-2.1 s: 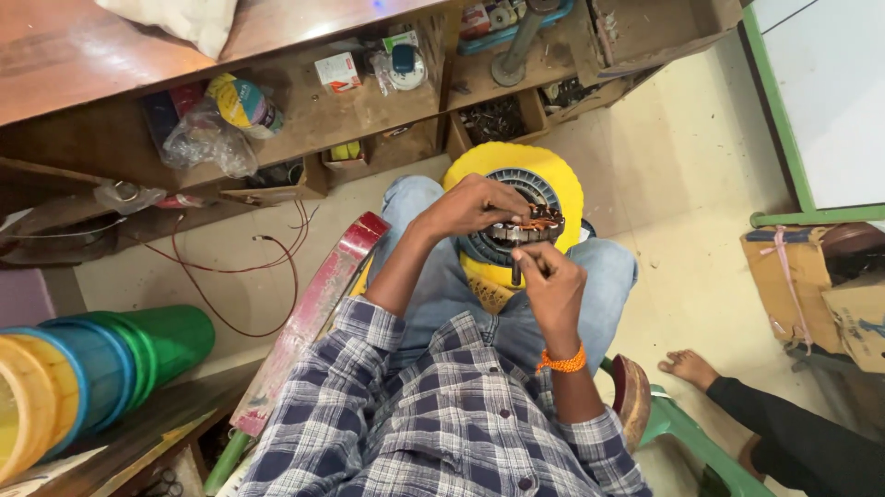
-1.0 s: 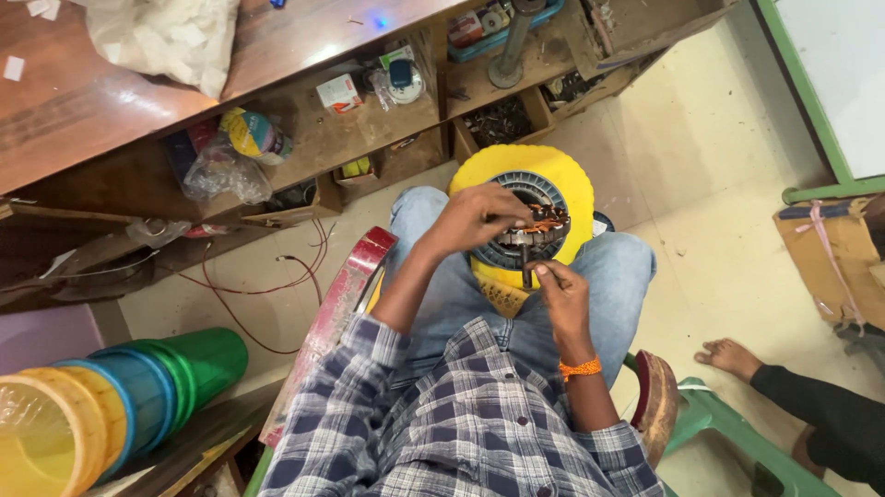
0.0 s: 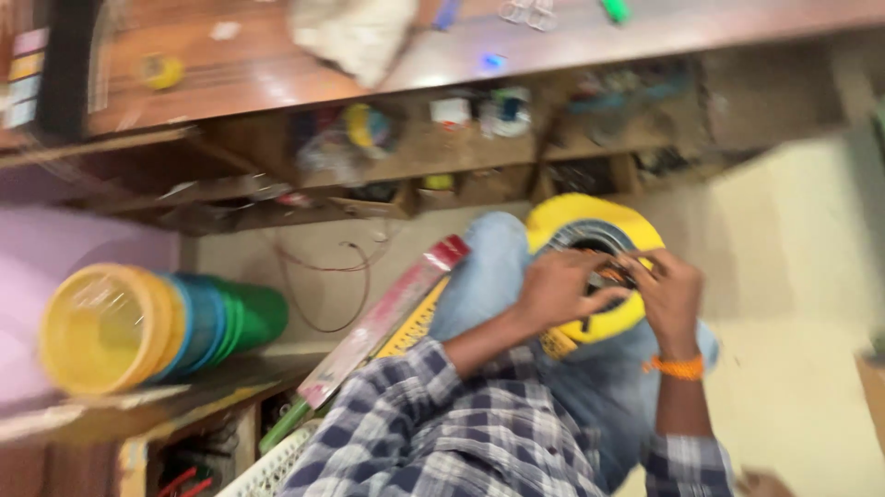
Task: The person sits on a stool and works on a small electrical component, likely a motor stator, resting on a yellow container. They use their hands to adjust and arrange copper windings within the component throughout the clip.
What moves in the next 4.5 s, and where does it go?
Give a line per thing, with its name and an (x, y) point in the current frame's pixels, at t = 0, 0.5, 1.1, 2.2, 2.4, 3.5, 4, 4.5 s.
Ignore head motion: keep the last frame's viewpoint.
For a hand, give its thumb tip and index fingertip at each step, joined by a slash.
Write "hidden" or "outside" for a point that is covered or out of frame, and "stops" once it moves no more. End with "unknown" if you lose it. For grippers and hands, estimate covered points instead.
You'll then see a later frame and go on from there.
left hand: (623, 291)/(609, 259) (610, 269)/(621, 260) (592, 278)/(604, 263) (614, 274)/(621, 264) (598, 275)/(609, 267) (612, 300)/(614, 270) (620, 271)/(625, 263) (594, 274)/(610, 267)
right hand: (626, 260)/(630, 255) (622, 277)/(630, 271) (605, 306)/(603, 308) (618, 266)/(628, 265) (603, 291)/(610, 290) (650, 272)/(656, 266) (625, 259)/(629, 255) (593, 309)/(594, 312)

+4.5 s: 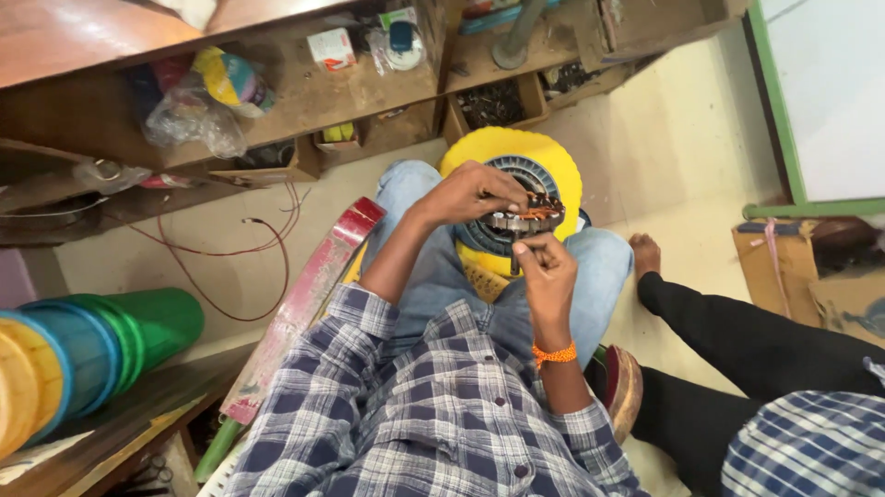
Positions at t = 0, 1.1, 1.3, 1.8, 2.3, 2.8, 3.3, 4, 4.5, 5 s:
left hand: (513, 210)/(527, 200) (533, 236)/(529, 207) (533, 236)/(529, 207) (547, 222)/(534, 197) (522, 213)/(530, 202) (511, 215)/(520, 202) (535, 237)/(532, 207) (522, 213)/(532, 202) (513, 217)/(523, 206) (533, 237)/(533, 206)
right hand: (516, 245)/(519, 248) (553, 250)/(553, 248) (553, 228)/(559, 224) (542, 193)/(555, 191) (528, 226)/(534, 224) (547, 250)/(548, 251) (582, 214)/(589, 213) (535, 216)/(542, 213) (531, 250)/(532, 253) (561, 223)/(566, 215)

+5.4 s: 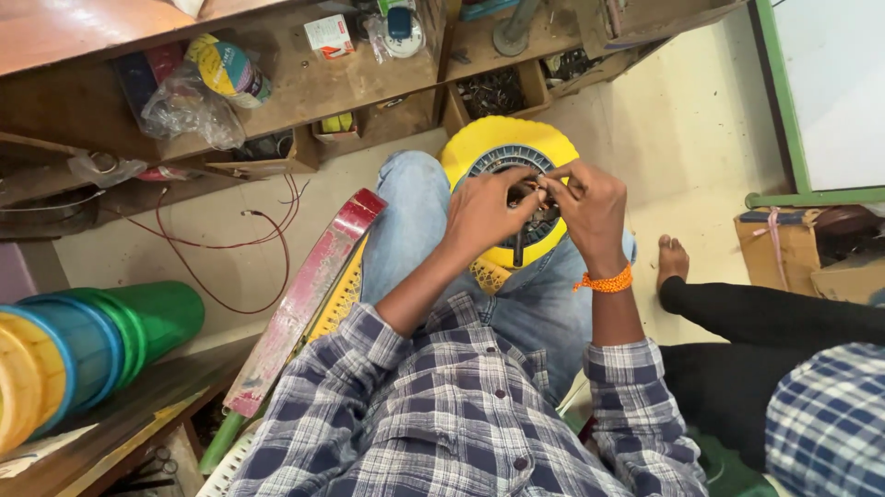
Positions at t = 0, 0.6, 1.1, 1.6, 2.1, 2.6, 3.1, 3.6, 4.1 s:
left hand: (540, 202)/(536, 179) (516, 202)/(526, 192) (536, 227)/(531, 195) (544, 210)/(529, 195) (517, 205)/(527, 192) (516, 220)/(524, 194) (536, 224)/(533, 195) (530, 200)/(536, 190) (519, 205)/(526, 194)
right hand: (543, 180)/(553, 176) (517, 239)/(520, 244) (572, 232)/(573, 228) (546, 178)/(552, 172) (527, 224)/(532, 221) (559, 238)/(561, 237) (558, 190)/(565, 185) (543, 196)/(548, 193) (527, 242)/(524, 243)

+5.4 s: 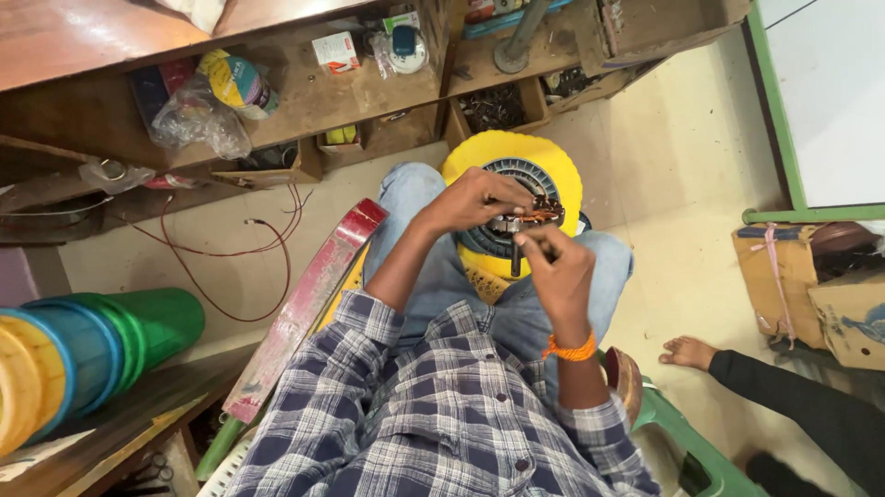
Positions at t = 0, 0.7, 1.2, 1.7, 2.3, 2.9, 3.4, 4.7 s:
left hand: (517, 212)/(529, 203) (527, 226)/(530, 202) (547, 213)/(545, 200) (516, 210)/(524, 202) (524, 222)/(529, 203) (538, 233)/(534, 206) (530, 201)/(533, 195) (512, 210)/(522, 203)
right hand: (522, 238)/(525, 237) (570, 231)/(573, 227) (546, 196)/(556, 191) (525, 238)/(530, 235) (549, 255)/(547, 254) (556, 201)/(560, 197) (542, 190)/(554, 191) (510, 258)/(505, 256)

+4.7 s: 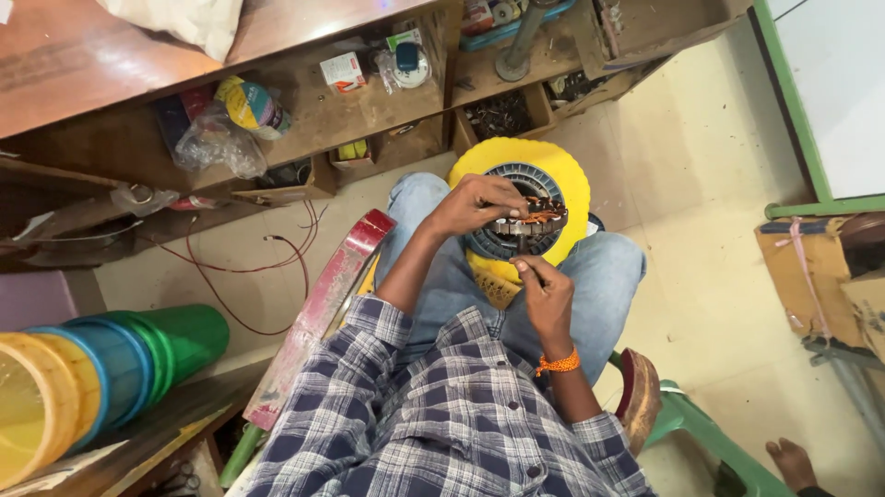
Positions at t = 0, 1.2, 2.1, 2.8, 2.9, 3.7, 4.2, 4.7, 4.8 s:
left hand: (520, 215)/(530, 208) (548, 208)/(548, 195) (520, 210)/(534, 203) (529, 240)/(533, 210) (540, 246)/(538, 212) (547, 210)/(547, 198) (525, 217)/(535, 209) (546, 213)/(540, 195) (559, 212)/(550, 194)
right hand: (522, 264)/(517, 262) (546, 199)/(555, 195) (550, 239)/(551, 234) (565, 261)/(564, 253) (576, 256)/(577, 248) (548, 199)/(555, 196) (526, 258)/(527, 260) (583, 237)/(587, 234) (578, 223)/(583, 219)

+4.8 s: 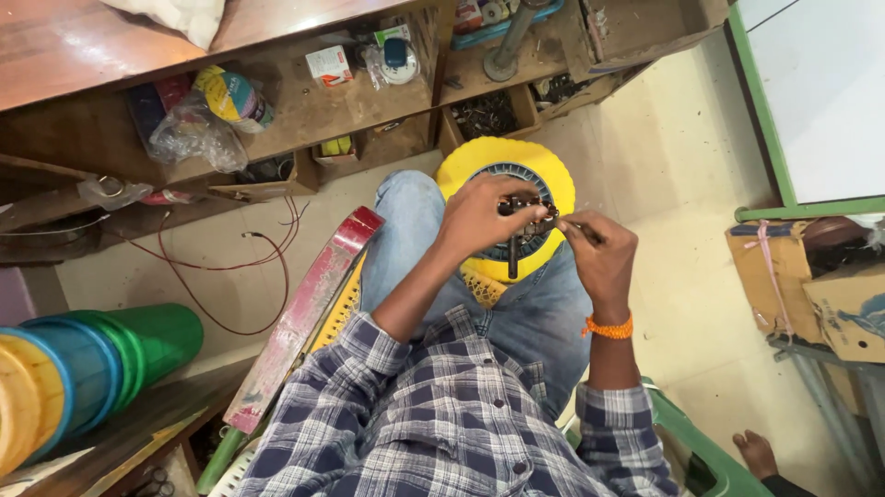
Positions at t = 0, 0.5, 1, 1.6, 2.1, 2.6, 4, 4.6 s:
left hand: (543, 213)/(534, 195) (535, 209)/(544, 203) (503, 212)/(517, 206) (529, 208)/(520, 214) (544, 211)/(530, 215) (522, 214)/(527, 207) (536, 211)/(548, 203) (509, 215)/(524, 210)
right hand: (561, 224)/(566, 220) (547, 205)/(554, 201) (506, 252)/(507, 255) (557, 243)/(557, 239) (546, 202)/(551, 195) (539, 220)/(548, 216) (548, 212)/(556, 208) (516, 262)/(516, 264)

